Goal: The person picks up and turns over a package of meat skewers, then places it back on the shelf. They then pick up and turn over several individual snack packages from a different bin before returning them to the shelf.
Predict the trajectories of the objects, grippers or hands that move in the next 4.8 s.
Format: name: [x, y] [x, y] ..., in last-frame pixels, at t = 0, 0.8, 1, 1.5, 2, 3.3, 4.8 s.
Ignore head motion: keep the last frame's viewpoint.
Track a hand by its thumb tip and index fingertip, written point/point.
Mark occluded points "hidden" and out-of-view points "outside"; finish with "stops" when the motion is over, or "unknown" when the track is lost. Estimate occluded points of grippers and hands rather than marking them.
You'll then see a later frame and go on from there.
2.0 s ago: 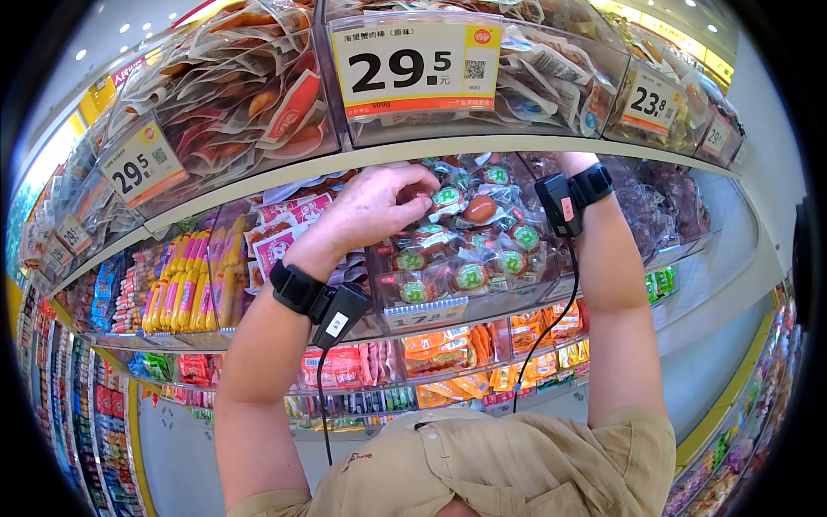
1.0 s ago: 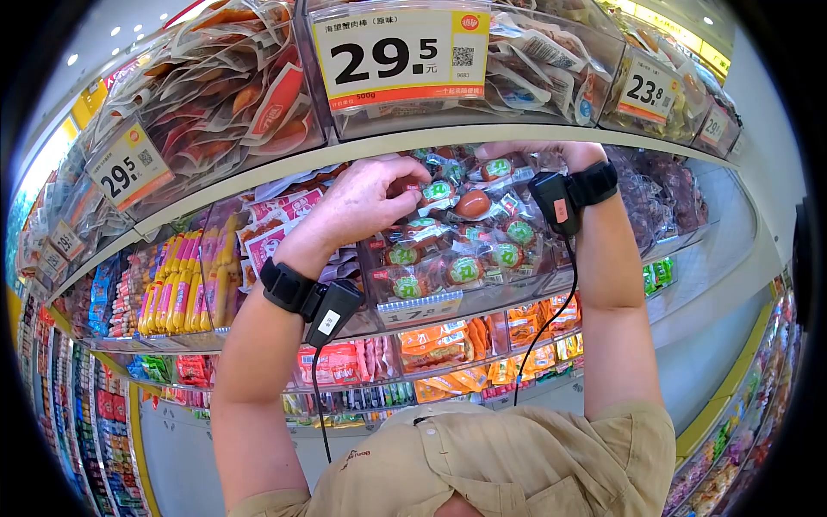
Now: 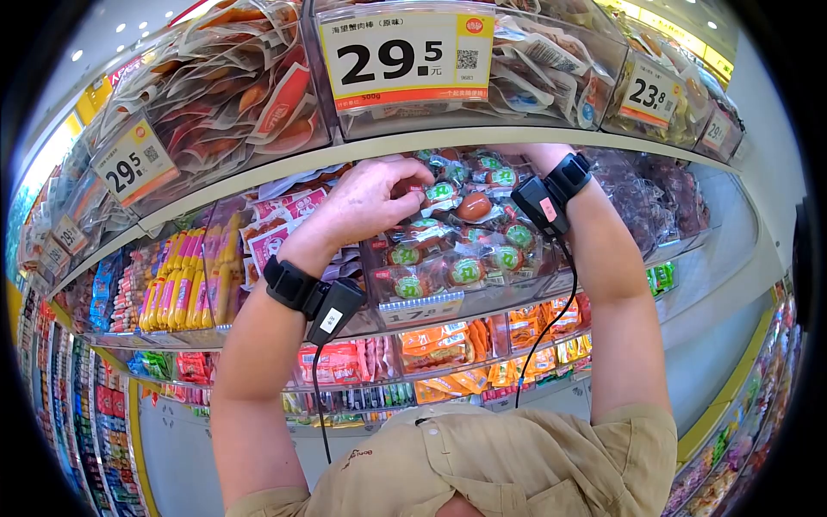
wrapped brown egg snack with green label: hidden [441, 153] [423, 166] hidden hidden hidden hidden
wrapped brown egg snack with green label: hidden hidden hidden hidden [418, 151] [396, 168] [418, 166]
left hand: [418, 197]/[425, 182] [411, 155]/[409, 153] [405, 153]/[411, 150] [379, 152]/[376, 138] [383, 167]/[369, 152] [361, 131]/[374, 132] [404, 173]/[405, 165]
right hand: [461, 133]/[456, 126] [451, 137]/[432, 132] [444, 153]/[433, 151] [442, 133]/[441, 149] [446, 132]/[444, 141] [438, 159]/[430, 159] [426, 136]/[422, 152]

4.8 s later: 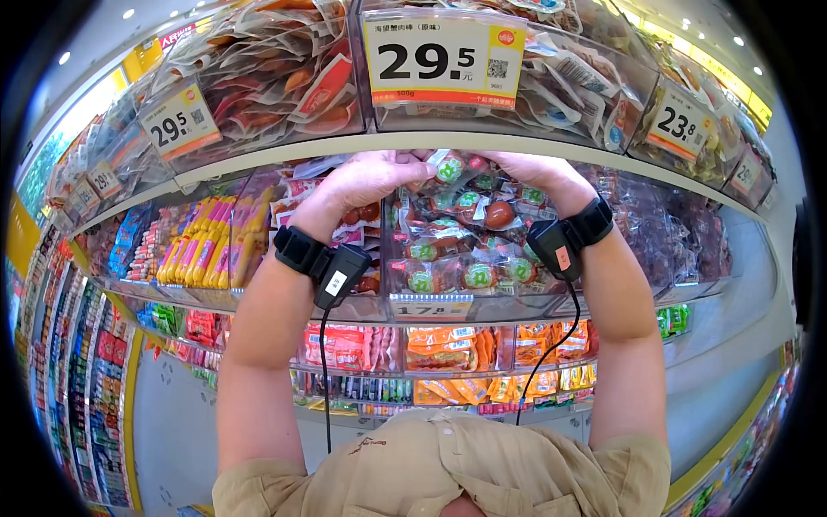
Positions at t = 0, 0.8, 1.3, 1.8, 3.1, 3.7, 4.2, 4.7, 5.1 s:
wrapped brown egg snack with green label: [448, 168] [449, 157] [439, 182] [429, 186] [428, 195] hidden hidden hidden hidden
wrapped brown egg snack with green label: hidden hidden hidden hidden [486, 172] [497, 210] [495, 222] [513, 228] [513, 228]
left hand: [434, 172]/[437, 165] [422, 148]/[424, 148] [430, 172]/[428, 157] [416, 177]/[423, 179] [428, 169]/[432, 155] [466, 234]/[453, 194] [476, 236]/[454, 180] [475, 227]/[452, 175] [460, 201]/[452, 170]
right hand: [459, 140]/[454, 155] [461, 142]/[458, 148] [442, 168]/[439, 163] [499, 147]/[493, 136] [485, 124]/[476, 125] [495, 198]/[492, 191] [487, 218]/[492, 207] [499, 193]/[498, 187] [674, 72]/[683, 67]

